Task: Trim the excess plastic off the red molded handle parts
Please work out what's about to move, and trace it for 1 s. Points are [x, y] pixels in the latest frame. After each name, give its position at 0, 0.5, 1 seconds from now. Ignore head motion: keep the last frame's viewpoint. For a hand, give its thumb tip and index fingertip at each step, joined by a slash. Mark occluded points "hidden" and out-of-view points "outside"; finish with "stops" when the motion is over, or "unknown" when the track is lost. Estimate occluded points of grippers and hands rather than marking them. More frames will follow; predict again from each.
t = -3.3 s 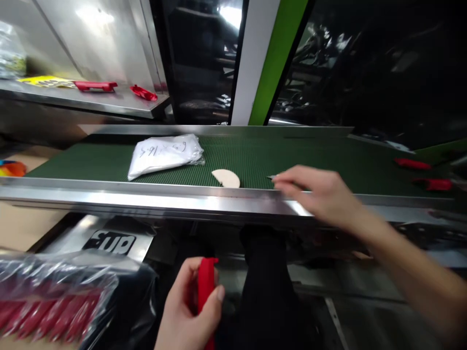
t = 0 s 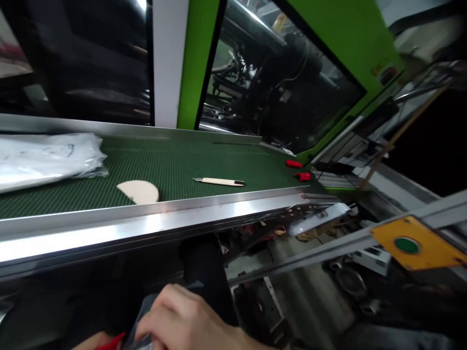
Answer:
red molded handle part: outside [167, 322] hidden
small clear plastic bag: [142, 326] [193, 295] [170, 324]
right hand: outside/[131, 342] outside/[191, 334] unknown

